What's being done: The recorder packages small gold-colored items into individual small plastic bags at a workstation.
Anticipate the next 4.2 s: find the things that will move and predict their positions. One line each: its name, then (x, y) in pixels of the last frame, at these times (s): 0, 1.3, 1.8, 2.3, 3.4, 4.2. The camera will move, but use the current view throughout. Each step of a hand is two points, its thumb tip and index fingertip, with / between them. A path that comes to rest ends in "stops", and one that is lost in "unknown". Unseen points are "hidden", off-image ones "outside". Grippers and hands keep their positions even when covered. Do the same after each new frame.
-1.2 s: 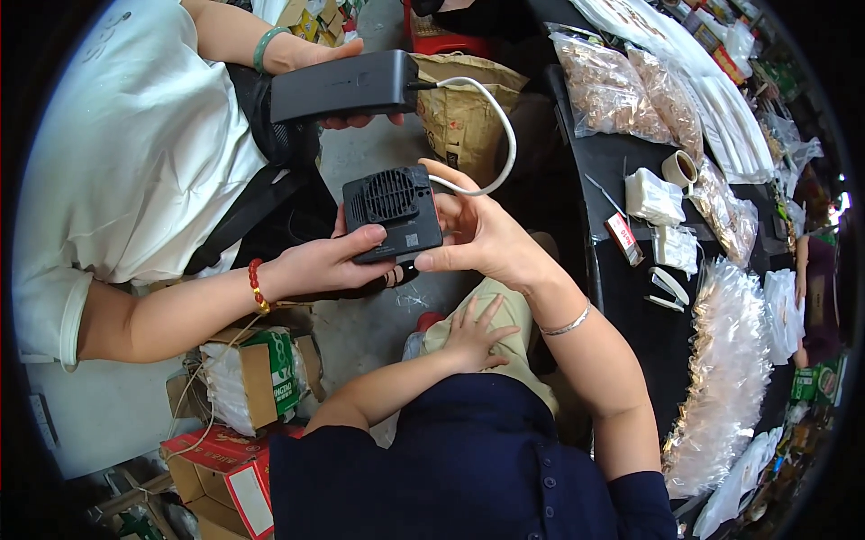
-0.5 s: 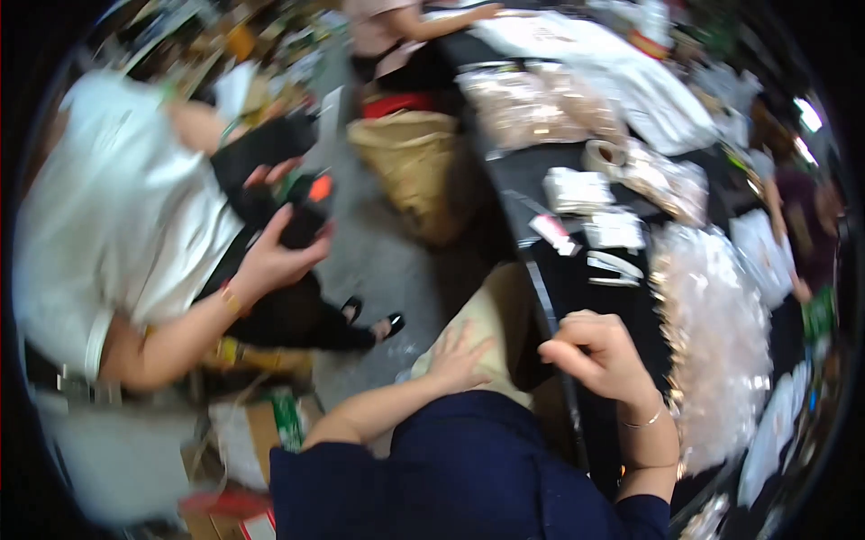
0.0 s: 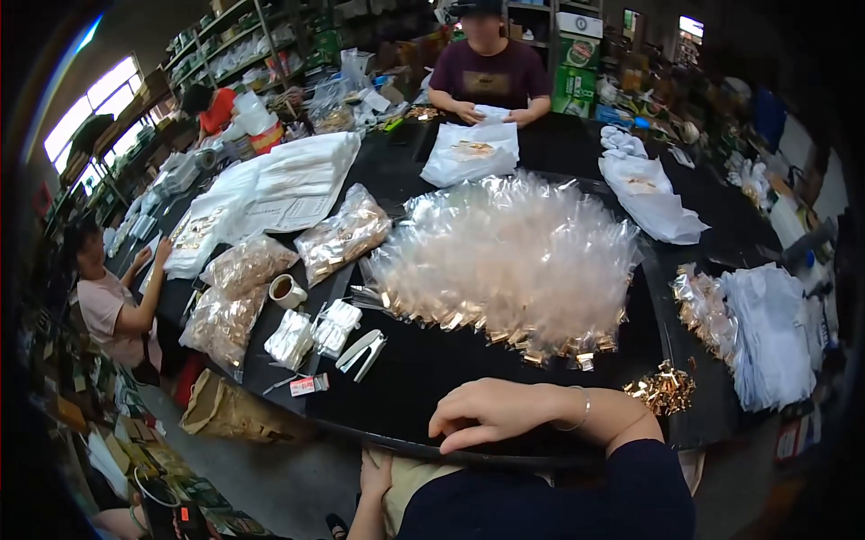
right hand: (450, 452)/(443, 435) (732, 292)/(715, 230) (671, 298)/(660, 237) (435, 235)/(425, 229) (311, 278)/(320, 265) (307, 281)/(316, 289)

